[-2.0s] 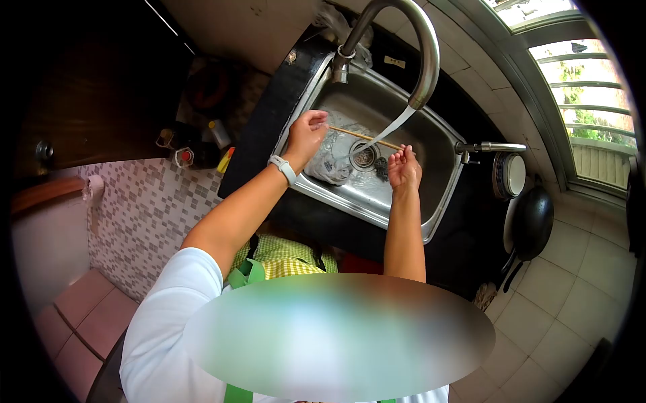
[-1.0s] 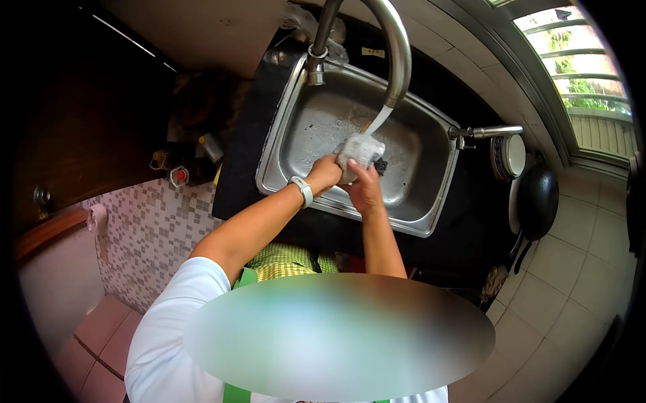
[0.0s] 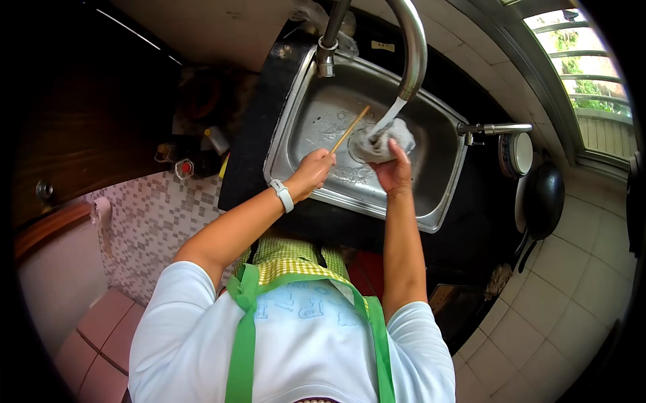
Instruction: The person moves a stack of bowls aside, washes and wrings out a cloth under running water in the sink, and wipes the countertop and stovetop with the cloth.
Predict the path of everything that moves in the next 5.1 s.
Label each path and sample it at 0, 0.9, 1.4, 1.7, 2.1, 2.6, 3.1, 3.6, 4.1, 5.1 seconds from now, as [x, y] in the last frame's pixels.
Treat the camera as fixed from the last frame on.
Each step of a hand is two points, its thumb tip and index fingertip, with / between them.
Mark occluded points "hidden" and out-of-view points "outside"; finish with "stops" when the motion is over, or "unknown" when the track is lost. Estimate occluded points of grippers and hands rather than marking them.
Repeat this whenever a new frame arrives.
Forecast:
wooden chopstick: [348, 131] [349, 143] [355, 161] [349, 153] [347, 150] [378, 144] [354, 149] [369, 139] [369, 123] hidden
light grey dishcloth: [385, 141] [385, 149] [380, 131] [401, 132] [390, 160] [361, 164] [410, 158] [421, 162] [405, 168] [364, 135]
left hand: [335, 152]/[337, 161] [324, 159]/[320, 178] [337, 165]/[330, 183] [320, 166]/[316, 184] [322, 165]/[322, 172] [334, 163]/[331, 162] [320, 155]/[318, 174] [358, 130]/[365, 134] [356, 145]/[359, 161] [344, 163]/[337, 180]
right hand: [394, 138]/[383, 130] [404, 143]/[393, 131] [373, 127]/[384, 117] [401, 124]/[405, 121] [401, 152]/[393, 140] [353, 144]/[352, 145] [411, 148]/[402, 140] [423, 156]/[423, 145] [420, 154]/[405, 143] [354, 127]/[360, 127]

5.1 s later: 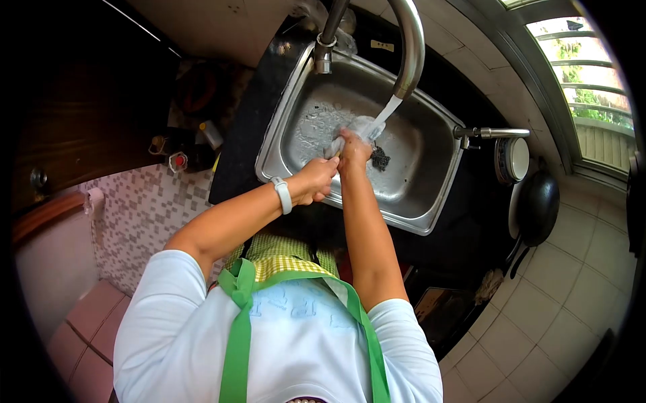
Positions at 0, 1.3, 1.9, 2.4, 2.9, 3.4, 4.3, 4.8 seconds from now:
wooden chopstick: hidden [406, 150] hidden hidden [410, 54] stops
light grey dishcloth: [359, 132] [365, 150] [365, 150] [363, 130] [394, 137] [418, 159] [392, 165] [365, 149]
left hand: [337, 160]/[330, 176] [355, 121]/[358, 122] [314, 130]/[306, 131] [331, 122]/[326, 133] [363, 135]/[370, 139] [351, 128]/[369, 133] [330, 125]/[327, 114] [342, 118]/[357, 127]
right hand: [350, 123]/[356, 124] [432, 152]/[423, 151] [379, 125]/[379, 127] [384, 125]/[371, 120] [360, 128]/[365, 134] [352, 128]/[355, 131] [363, 152]/[370, 133] [345, 158]/[359, 141]

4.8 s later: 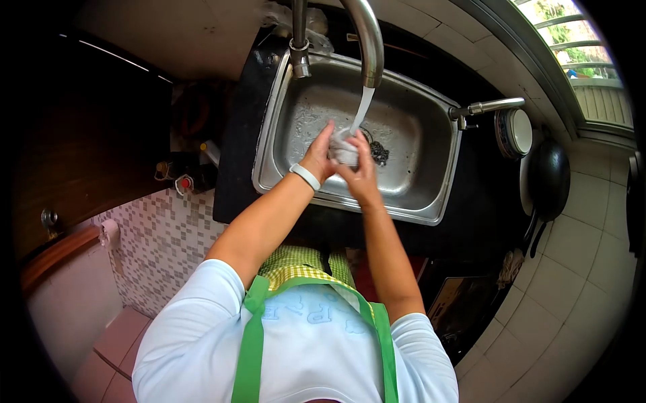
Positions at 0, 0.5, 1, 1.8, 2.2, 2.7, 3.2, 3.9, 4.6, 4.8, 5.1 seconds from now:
light grey dishcloth: [344, 148] [347, 151] [349, 151] [315, 145] [319, 140] [322, 143] [318, 163] [302, 160] [239, 137] [207, 147] [194, 145]
left hand: [329, 121]/[346, 127] [334, 121]/[351, 132] [340, 131]/[347, 139] [302, 107]/[294, 113] [330, 143]/[337, 151] [341, 102]/[346, 104] [343, 141]/[361, 140] [345, 173]/[342, 168] [305, 149]/[298, 142] [287, 151]/[286, 146] [275, 149]/[273, 143]
right hand: [335, 160]/[347, 141] [368, 121]/[363, 123] [350, 122]/[352, 127] [388, 128]/[384, 122] [366, 116]/[370, 122] [399, 129]/[383, 127] [364, 129]/[339, 131] [330, 134]/[326, 132] [303, 75]/[305, 84] [309, 69]/[310, 81] [305, 66]/[301, 77]

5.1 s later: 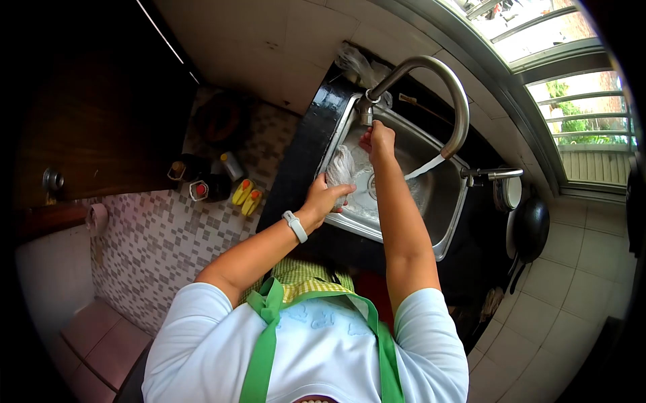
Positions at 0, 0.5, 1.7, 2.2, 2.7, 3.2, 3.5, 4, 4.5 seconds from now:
light grey dishcloth: [340, 171] [346, 176] [354, 164] [366, 213] [441, 289] [459, 315] [468, 324] [503, 307] [468, 246]
left hand: [355, 185]/[345, 177] [361, 177]/[369, 178] [359, 179]/[359, 151] [368, 182]/[377, 185] [446, 287]/[440, 284] [449, 314]/[452, 306] [453, 327]/[462, 314] [506, 275]/[505, 277] [453, 240]/[453, 238]
right hand: [375, 118]/[369, 126] [363, 138]/[355, 143] [384, 148]/[382, 147] [380, 228]/[389, 208] [457, 278]/[444, 277] [483, 317]/[484, 302] [480, 326]/[480, 308] [526, 325]/[524, 304] [461, 246]/[470, 235]

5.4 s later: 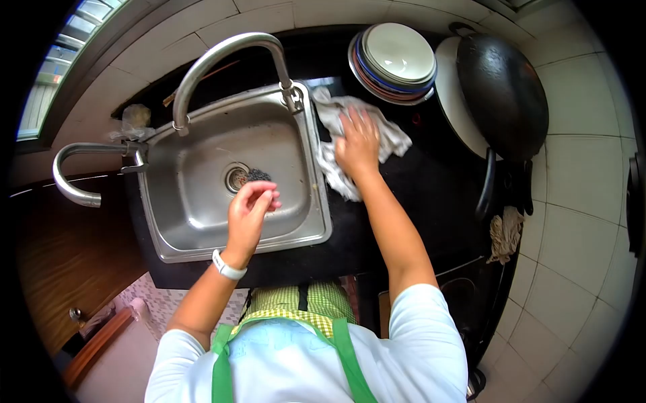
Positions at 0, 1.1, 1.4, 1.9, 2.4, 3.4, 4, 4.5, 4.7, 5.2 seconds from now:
light grey dishcloth: [355, 141] [431, 138] [415, 175] [471, 212] [414, 235] [493, 316] [460, 248] [370, 289] [374, 327] [380, 391]
left hand: [270, 190]/[274, 185] [370, 148]/[372, 145] [392, 127]/[392, 122] [423, 143]/[433, 134] [272, 248]/[279, 242] [366, 299]/[371, 294] [394, 265]/[398, 259] [361, 318]/[368, 310] [360, 334]/[366, 328] [374, 344]/[379, 338]
right hand: [345, 136]/[343, 114] [421, 114]/[423, 107] [387, 179]/[396, 161] [480, 195]/[492, 187] [397, 227]/[414, 226] [514, 329]/[520, 315] [422, 245]/[437, 242] [355, 303]/[363, 296] [364, 338]/[377, 332] [369, 400]/[370, 402]

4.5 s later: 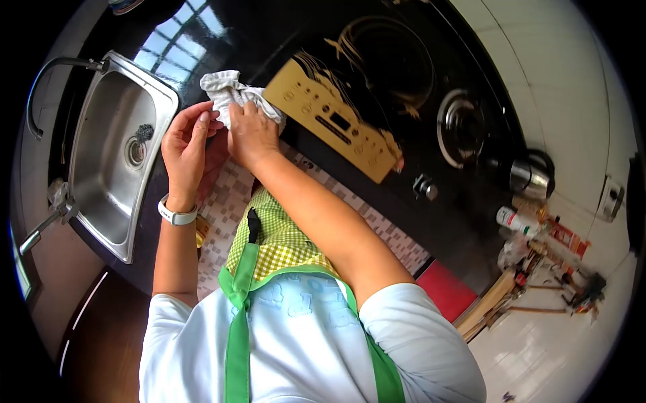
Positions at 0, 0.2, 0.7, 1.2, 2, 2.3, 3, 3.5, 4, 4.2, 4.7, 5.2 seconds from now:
light grey dishcloth: [238, 98] [306, 138] [446, 240] [422, 244] [358, 25] [306, 85] [411, 71] [367, 176] [401, 144] [387, 120] [338, 76] [411, 116]
black and gold induction cooker: [361, 91] [361, 91] [361, 91] [361, 91] [361, 91] [361, 91] [361, 91] [361, 91] [366, 65] [355, 46] [334, 12] [332, 17]
left hand: [207, 114]/[212, 102] [243, 139]/[248, 128] [271, 136]/[278, 126] [261, 54]/[262, 51] [258, 49]/[280, 76] [248, 57]/[274, 78] [276, 74]/[281, 75] [280, 43]/[283, 47] [330, 9]/[320, 20] outside/[305, 0] outside [297, 74]/[305, 72]
right hand: [243, 126]/[243, 111] [314, 165]/[322, 145] [442, 260]/[448, 261] [450, 242]/[440, 229] [347, 22]/[354, 2] [317, 93]/[312, 81] [425, 62]/[434, 46] [376, 177]/[379, 157] [422, 138]/[413, 121] [409, 113]/[399, 101] [354, 63]/[359, 66] [413, 128]/[428, 118]

